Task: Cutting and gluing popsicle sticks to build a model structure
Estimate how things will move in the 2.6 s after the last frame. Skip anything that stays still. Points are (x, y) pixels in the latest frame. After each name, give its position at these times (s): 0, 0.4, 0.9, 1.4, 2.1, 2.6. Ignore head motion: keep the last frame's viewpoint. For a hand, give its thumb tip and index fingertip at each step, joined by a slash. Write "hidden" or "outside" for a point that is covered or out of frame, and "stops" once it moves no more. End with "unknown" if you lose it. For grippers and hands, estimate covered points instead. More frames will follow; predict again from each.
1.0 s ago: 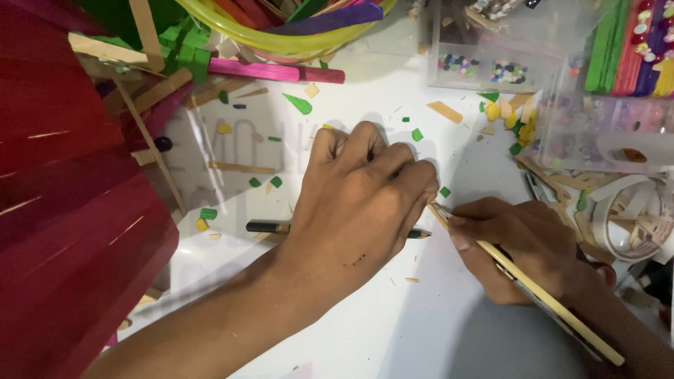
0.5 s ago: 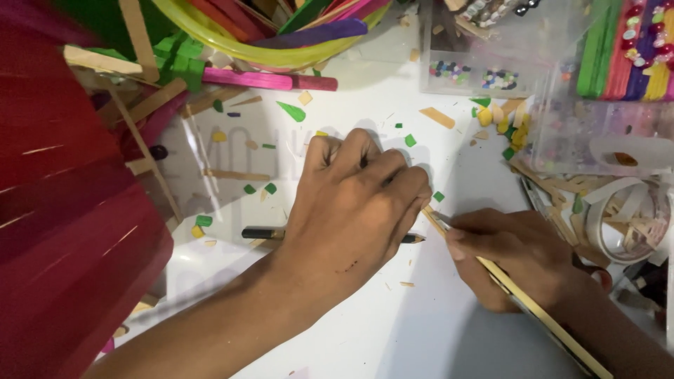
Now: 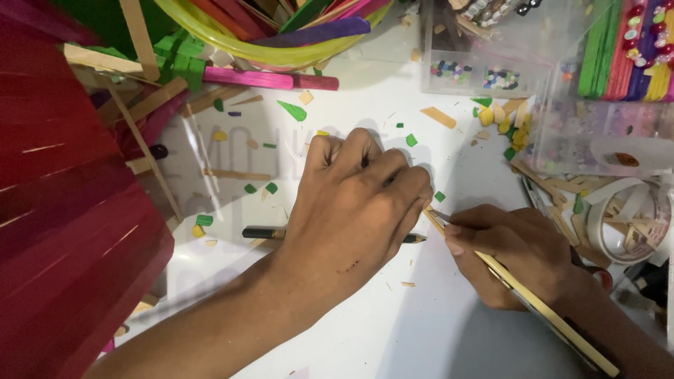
yellow utility knife: (521, 292) (521, 290) (520, 291) (512, 295) (512, 297) (526, 308)
right hand: (455, 235)/(451, 230) (455, 237)/(452, 232) (455, 238)/(450, 233) (453, 239)/(450, 233) (454, 234)/(444, 230) (461, 245)/(466, 241)

